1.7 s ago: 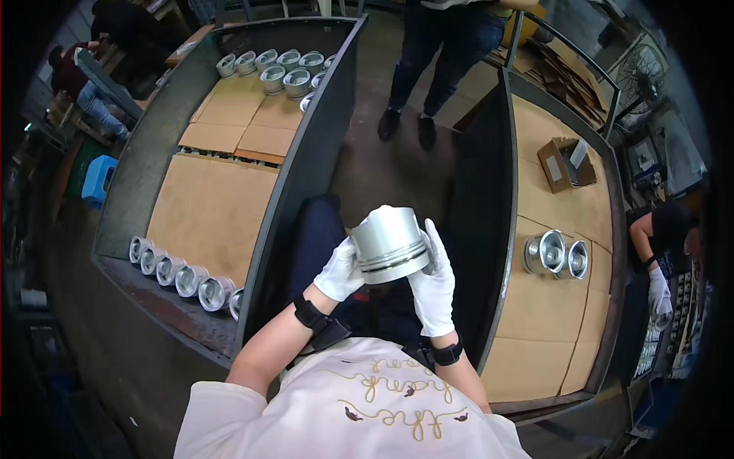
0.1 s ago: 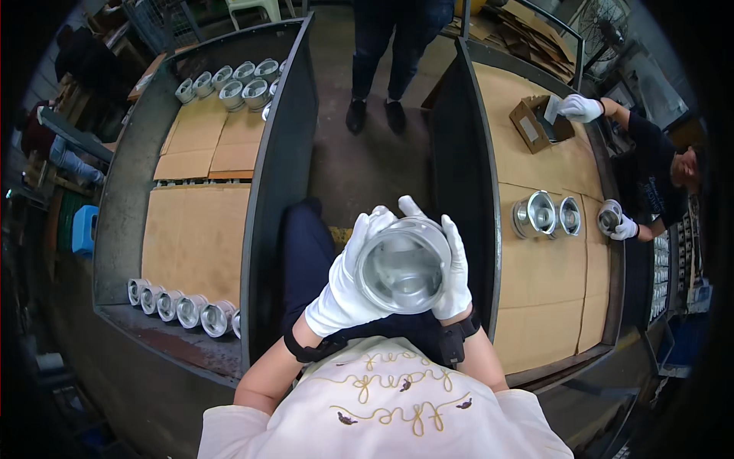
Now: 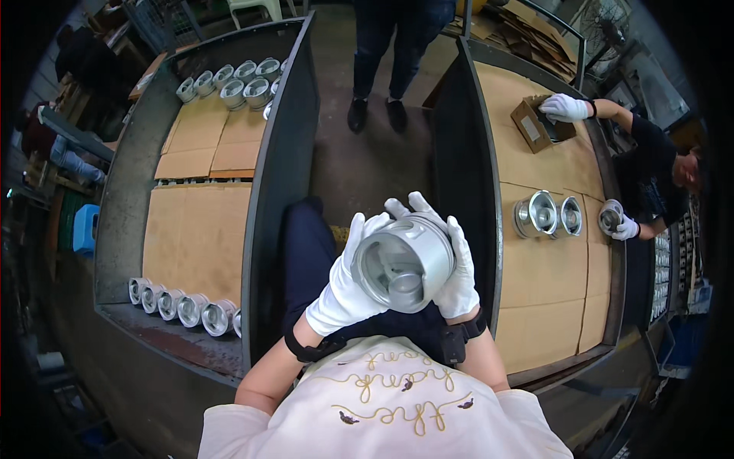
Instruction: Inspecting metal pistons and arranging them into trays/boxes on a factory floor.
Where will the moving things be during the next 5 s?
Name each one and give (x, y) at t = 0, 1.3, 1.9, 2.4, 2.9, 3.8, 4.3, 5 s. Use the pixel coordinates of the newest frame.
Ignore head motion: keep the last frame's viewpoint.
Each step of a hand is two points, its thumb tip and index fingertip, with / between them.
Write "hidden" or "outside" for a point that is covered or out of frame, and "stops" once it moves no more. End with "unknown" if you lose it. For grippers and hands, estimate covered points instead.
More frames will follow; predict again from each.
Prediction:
silver metal piston: (403, 265) (242, 272) (258, 278) (249, 281) stops
left hand: (406, 297)/(362, 218) (257, 269)/(256, 273) (278, 274)/(277, 273) (194, 296)/(194, 297) (222, 314)/(218, 312) (210, 309)/(208, 308) (173, 312)/(168, 304) (174, 316)/(171, 315)
right hand: (456, 217)/(411, 199) (407, 244)/(389, 244) (390, 245)/(374, 248) (394, 245)/(379, 248) (394, 250)/(381, 252) (356, 232)/(348, 232) (243, 237)/(223, 227) (244, 247)/(224, 236)

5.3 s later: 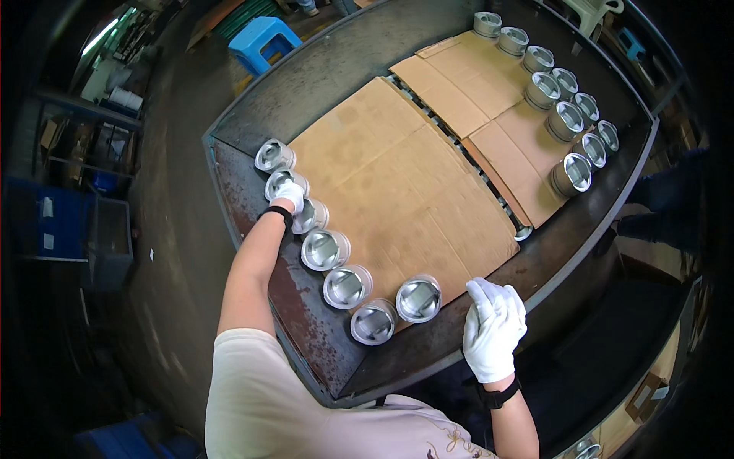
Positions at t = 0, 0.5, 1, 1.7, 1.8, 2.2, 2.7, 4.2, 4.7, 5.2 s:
silver metal piston: hidden hidden hidden hidden (582, 438) (582, 438) (578, 432) (523, 458) outside outside
left hand: (297, 200)/(298, 197) (294, 161)/(291, 161) (299, 161)/(296, 159) (415, 412)/(433, 388) (444, 420)/(469, 400) (512, 414)/(525, 405) (501, 396)/(510, 386) outside outside outside
right hand: (479, 307)/(476, 287) (478, 319)/(476, 302) (475, 312)/(476, 296) (548, 386)/(567, 367) (563, 407)/(583, 388) outside (582, 445)/(586, 444) outside outside outside

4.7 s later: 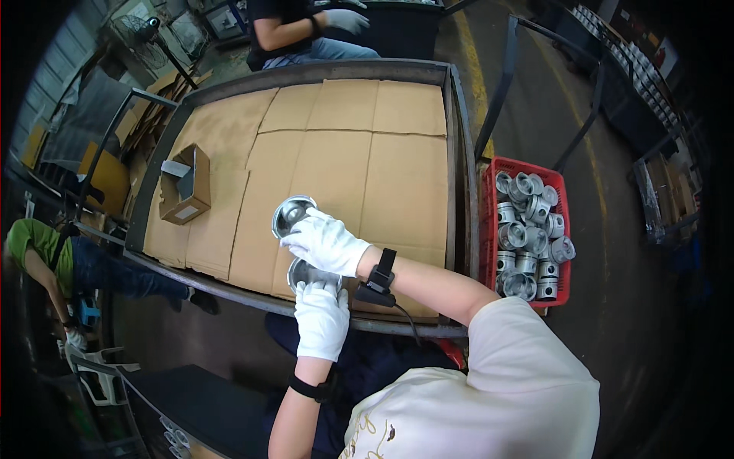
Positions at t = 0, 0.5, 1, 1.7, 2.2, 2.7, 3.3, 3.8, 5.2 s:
silver metal piston: (314, 275) (312, 270) (232, 317) outside outside outside stops
silver metal piston: (295, 218) (300, 215) (350, 177) (343, 164) (340, 180) (233, 258) outside (272, 423) outside
left hand: (341, 293)/(331, 282) (336, 285)/(334, 276) (264, 312)/(249, 307) outside (331, 458)/(336, 457) outside (288, 446)/(278, 426) (271, 423)/(254, 425) outside
right hand: (297, 253)/(293, 246) (306, 236)/(296, 232) (344, 191)/(339, 191) (324, 152)/(320, 145) (308, 160)/(298, 152) (254, 228)/(241, 218) (253, 437)/(243, 439) (276, 382)/(269, 381) (264, 373)/(281, 384)

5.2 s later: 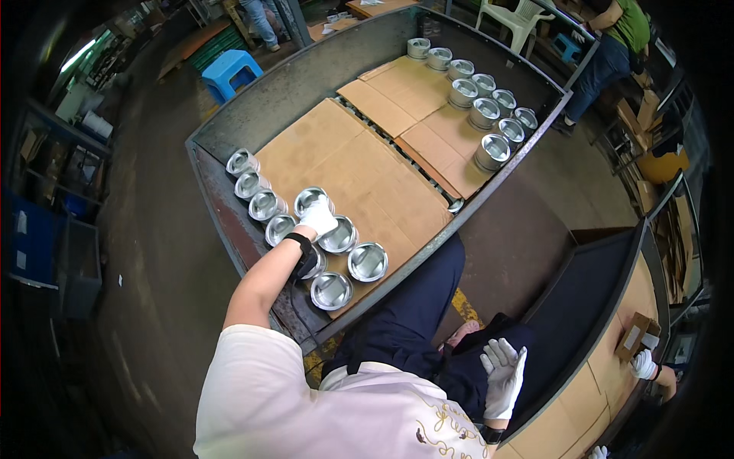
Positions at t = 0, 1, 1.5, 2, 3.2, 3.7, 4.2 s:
left hand: (330, 217)/(323, 205) (330, 222)/(327, 218) (381, 271)/(377, 271) (377, 276)/(377, 276) (464, 313)/(463, 316) (436, 308)/(438, 314) (431, 307)/(433, 313)
right hand: (528, 352)/(502, 341) (514, 351)/(489, 344) (510, 348)/(486, 341) (503, 353)/(484, 347) (556, 419)/(558, 412) (597, 391)/(595, 386) (609, 373)/(603, 372)

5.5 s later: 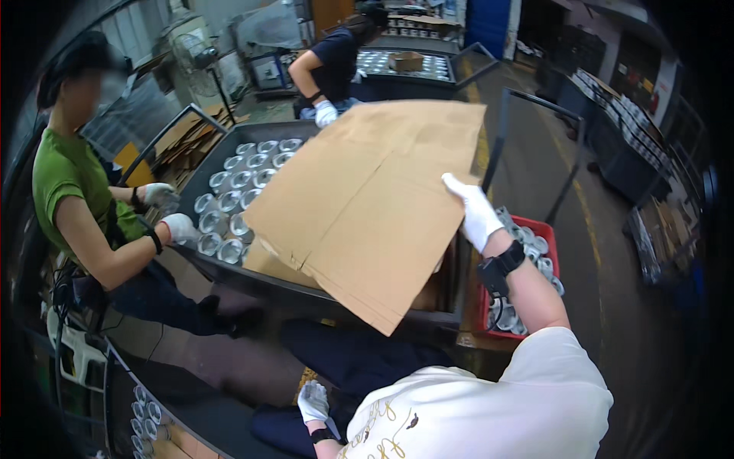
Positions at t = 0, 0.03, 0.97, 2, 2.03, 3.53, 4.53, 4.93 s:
large cardboard sheet: (367, 201) (383, 199) (501, 215) hidden hidden hidden hidden hidden
left hand: (301, 386)/(307, 381) (301, 385)/(307, 381) (301, 382)/(305, 378) (311, 392)/(315, 388) (312, 392)/(316, 388) stops
right hand: (444, 176)/(434, 174) (466, 174)/(454, 171) (511, 195)/(511, 198) (347, 275)/(352, 271) (342, 279)/(346, 274) (336, 385)/(339, 380) (326, 374)/(325, 373) (308, 331)/(296, 335)

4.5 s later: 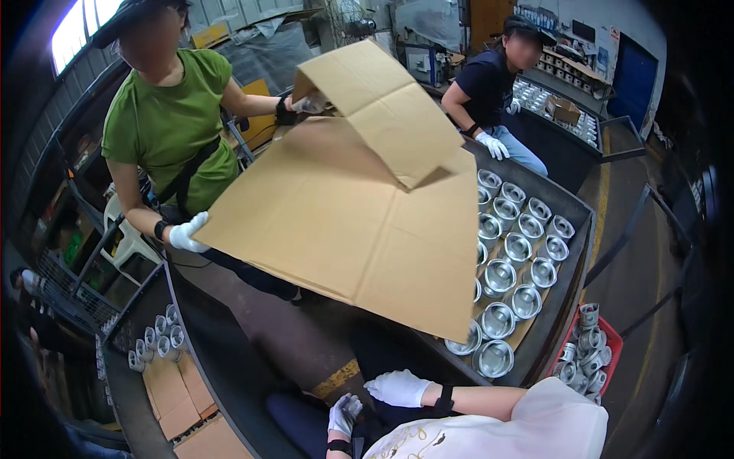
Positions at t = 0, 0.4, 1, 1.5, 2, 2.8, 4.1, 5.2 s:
narrow cardboard strip: (390, 115) (390, 115) (390, 115) (390, 115) (307, 214) (523, 201) (489, 263) (496, 260)
right hand: (372, 392)/(370, 389) (390, 361)/(373, 356) (419, 64)/(427, 61) outside (270, 160)/(299, 165) (578, 258)/(575, 233) (503, 294)/(522, 288) (391, 287)/(391, 285)

